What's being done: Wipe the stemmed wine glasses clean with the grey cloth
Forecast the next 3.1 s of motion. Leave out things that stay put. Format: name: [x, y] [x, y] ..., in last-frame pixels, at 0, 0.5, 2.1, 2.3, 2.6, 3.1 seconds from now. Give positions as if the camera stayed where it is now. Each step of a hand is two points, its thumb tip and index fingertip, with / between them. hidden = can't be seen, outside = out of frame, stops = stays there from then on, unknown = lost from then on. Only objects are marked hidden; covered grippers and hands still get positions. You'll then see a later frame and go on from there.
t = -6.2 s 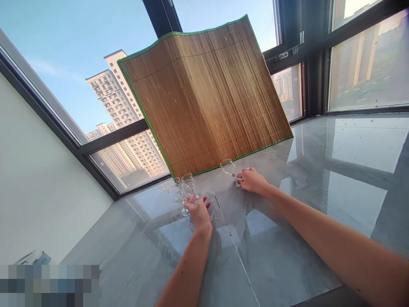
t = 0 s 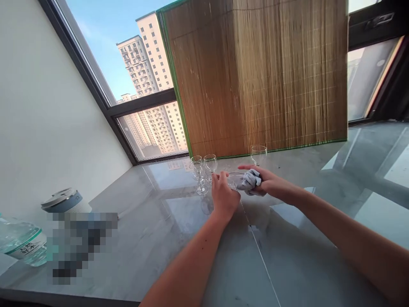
clear stemmed wine glass: [235, 180] [226, 173] [265, 169] stops
grey cloth: [251, 179] [256, 166] [272, 170] [272, 168] [288, 163] [287, 153]
dark patterned phone: [83, 247] [83, 247] [83, 247] [83, 247] [83, 247] [62, 261]
left hand: [229, 191]/[230, 177] [235, 184]/[228, 173] [218, 176]/[219, 171] [220, 178]/[222, 172] [222, 177]/[224, 172] [122, 221]/[117, 210]
right hand: [254, 189]/[239, 169] [252, 173]/[252, 158] [262, 176]/[271, 167] [262, 175]/[272, 166] [279, 170]/[287, 164] [266, 163]/[286, 142]

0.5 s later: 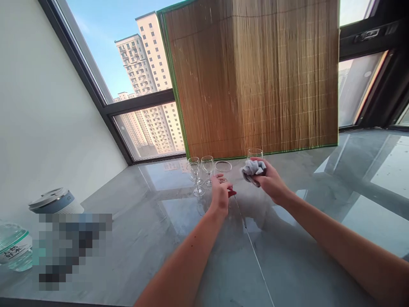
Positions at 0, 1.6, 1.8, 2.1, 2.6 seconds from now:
clear stemmed wine glass: [224, 175] [261, 172] stops
grey cloth: [253, 169] [268, 173] [268, 172] [283, 166] [282, 157]
dark patterned phone: [72, 252] [72, 252] [72, 252] [72, 252] [52, 265]
left hand: [232, 187]/[225, 176] [215, 178]/[217, 173] [217, 180]/[220, 174] [219, 179]/[221, 174] [116, 223]/[111, 212]
right hand: [249, 176]/[248, 161] [259, 178]/[267, 170] [258, 178]/[268, 169] [275, 174]/[282, 168] [262, 166]/[282, 146]

